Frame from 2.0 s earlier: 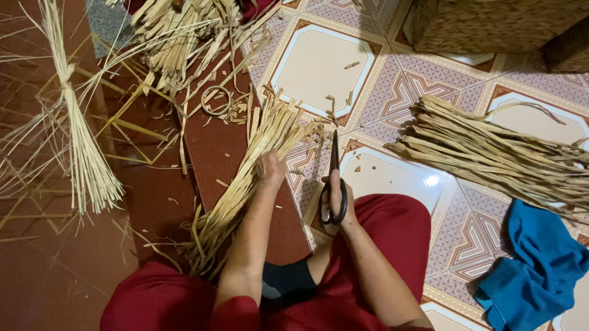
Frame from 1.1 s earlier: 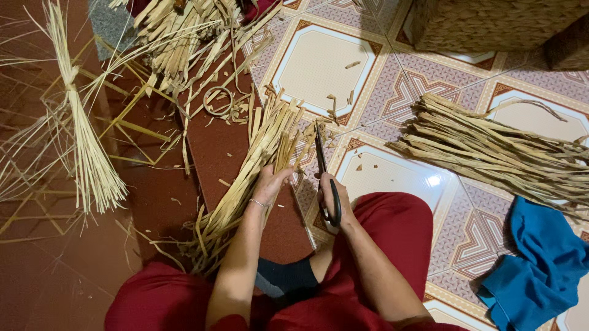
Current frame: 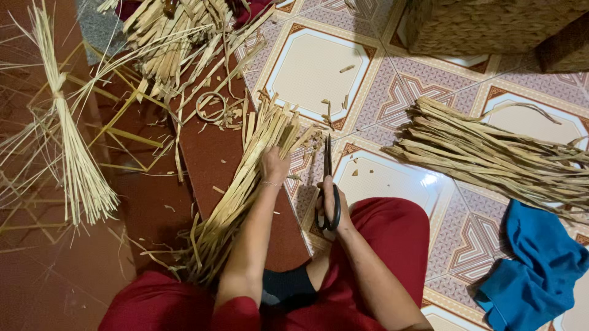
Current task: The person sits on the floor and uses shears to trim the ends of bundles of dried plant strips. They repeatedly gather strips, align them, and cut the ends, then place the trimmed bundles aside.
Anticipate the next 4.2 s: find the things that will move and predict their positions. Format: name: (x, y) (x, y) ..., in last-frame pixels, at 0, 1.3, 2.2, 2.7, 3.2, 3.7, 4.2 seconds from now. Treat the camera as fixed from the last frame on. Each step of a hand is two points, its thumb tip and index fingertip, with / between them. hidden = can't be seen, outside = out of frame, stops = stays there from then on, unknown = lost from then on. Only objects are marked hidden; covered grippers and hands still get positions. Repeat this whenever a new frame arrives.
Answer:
bundle of dried plant strips: (264, 175) (268, 186) (270, 187) (257, 187) (248, 175) (266, 186) (271, 186)
left hand: (290, 151)/(284, 158) (290, 175)/(283, 177) (291, 174)/(291, 178) (272, 166)/(272, 167) (263, 148)/(257, 147) (286, 172)/(284, 168) (293, 169)/(293, 171)
right hand: (330, 178)/(318, 188) (323, 181)/(317, 184) (320, 182)/(312, 188) (339, 173)/(323, 183) (324, 177)/(314, 190) (325, 175)/(317, 186) (315, 181)/(314, 186)

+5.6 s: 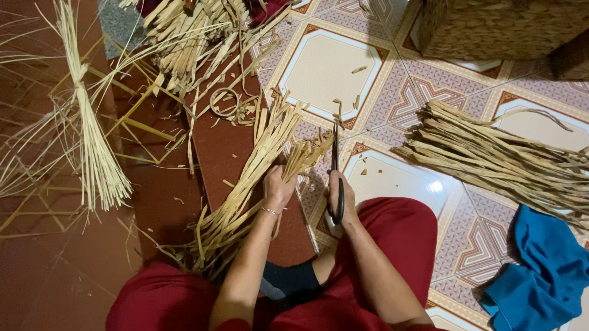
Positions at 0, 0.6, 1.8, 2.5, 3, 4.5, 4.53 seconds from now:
bundle of dried plant strips: (279, 186) (284, 185) (262, 172) (272, 184) (277, 184) (270, 183) (270, 183)
left hand: (296, 173)/(289, 173) (305, 169)/(306, 171) (281, 153)/(279, 152) (294, 175)/(269, 168) (299, 171)/(296, 175) (291, 168)/(264, 164) (291, 169)/(264, 165)
right hand: (334, 173)/(330, 177) (323, 179)/(320, 183) (326, 176)/(318, 188) (328, 176)/(319, 180) (322, 179)/(319, 187) (329, 175)/(320, 176) (328, 176)/(320, 178)

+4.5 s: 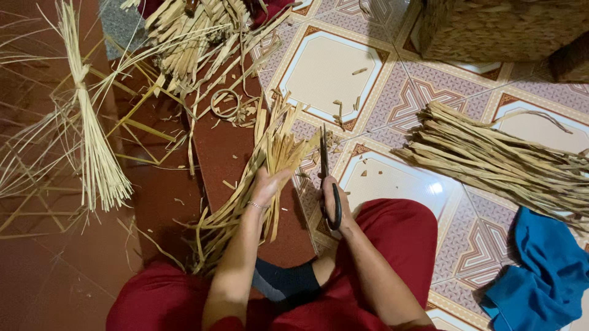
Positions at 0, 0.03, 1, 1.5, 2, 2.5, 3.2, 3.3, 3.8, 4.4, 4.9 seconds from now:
bundle of dried plant strips: (270, 185) (270, 185) (276, 188) (278, 189) (279, 188) (274, 189) (274, 191) (272, 190) (258, 177) (268, 187) (267, 189)
left hand: (291, 170)/(263, 167) (291, 171)/(263, 167) (297, 172)/(291, 178) (298, 175)/(293, 179) (299, 176)/(294, 182) (291, 173)/(288, 177) (294, 175)/(285, 176) (289, 174)/(285, 168) (270, 159)/(269, 160) (287, 177)/(284, 173) (286, 180)/(277, 176)
right hand: (329, 177)/(320, 178) (328, 178)/(319, 180) (322, 182)/(318, 191) (325, 182)/(316, 189) (328, 181)/(316, 189) (323, 188)/(315, 192) (332, 176)/(318, 187) (342, 172)/(325, 181) (328, 176)/(318, 188) (337, 172)/(325, 174) (334, 171)/(327, 181)

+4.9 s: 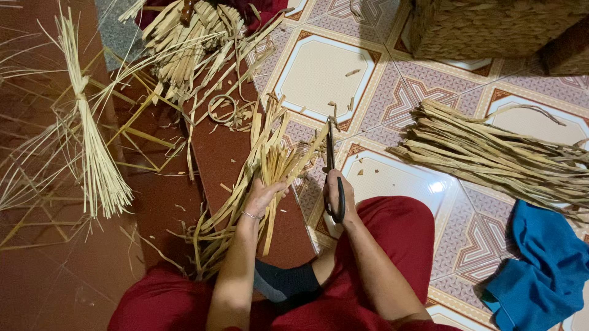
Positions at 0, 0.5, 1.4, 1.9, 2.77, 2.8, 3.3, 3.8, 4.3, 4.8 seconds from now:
black shears: (332, 175) (320, 180) (327, 183) (317, 232) stops
bundle of dried plant strips: (266, 191) (276, 187) (271, 183) (269, 190) (217, 188) (211, 188) (107, 191) outside (282, 192) (310, 190)
left hand: (285, 182)/(276, 179) (294, 170)/(285, 173) (292, 167)/(289, 170) (293, 174)/(293, 169) (197, 129)/(206, 140) (177, 123)/(188, 136) unknown
right hand: (332, 172)/(326, 183) (318, 183)/(319, 182) (317, 182)/(331, 182) (328, 152)/(331, 131) (224, 242)/(224, 214) (224, 243)/(224, 219) (262, 240)/(261, 227) (210, 279)/(192, 235) (314, 155)/(309, 143) (301, 188)/(297, 181)

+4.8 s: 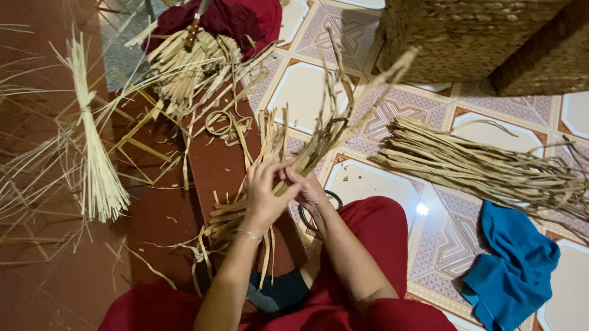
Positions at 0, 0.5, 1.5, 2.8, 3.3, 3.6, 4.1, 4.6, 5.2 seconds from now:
black shears: (316, 208) (316, 208) (305, 189) (275, 147) (276, 160) (283, 154) (280, 152) (278, 150) (301, 148)
bundle of dried plant strips: (294, 170) (266, 166) (220, 152) (231, 157) stops
left hand: (299, 185)/(281, 160) (280, 158)/(280, 163) (231, 140)/(226, 134) (241, 139)/(237, 137) (242, 136)/(244, 138) (244, 140)/(244, 141) (241, 139)/(246, 140) (246, 145)/(249, 147) (240, 143)/(241, 137)
right hand: (287, 170)/(283, 167) (263, 205)/(268, 178) (309, 198)/(319, 183) (277, 171)/(289, 143) (276, 176)/(279, 159) (283, 174)/(289, 154) (281, 171)/(291, 148) (279, 172)/(287, 149) (305, 155)/(297, 156)

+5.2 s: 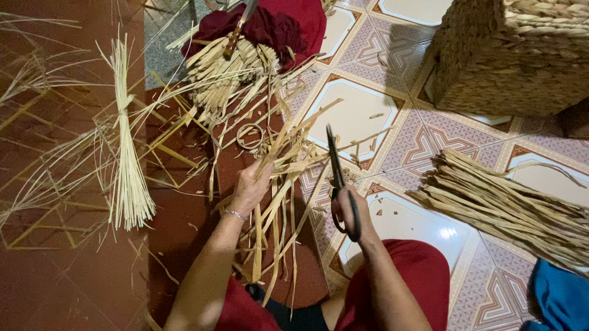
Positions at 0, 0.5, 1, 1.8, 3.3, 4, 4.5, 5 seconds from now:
black shears: (341, 186) (349, 179) (348, 180) (355, 180) (373, 176) (370, 193) (321, 195) (328, 194)
bundle of dried plant strips: (260, 179) (263, 180) (264, 186) (266, 184) (244, 177) (240, 178) (253, 180) (264, 182)
left hand: (271, 167)/(272, 158) (276, 175)/(278, 164) (282, 185)/(288, 176) (282, 183)/(288, 179) (261, 169)/(260, 176) (258, 164)/(256, 157) (268, 171)/(267, 157) (277, 175)/(278, 163)
right hand: (343, 190)/(332, 186) (355, 185)/(338, 184) (367, 183)/(331, 184) (365, 179)/(341, 180) (385, 175)/(358, 172) (374, 199)/(359, 178) (343, 194)/(305, 195) (337, 195)/(317, 200)

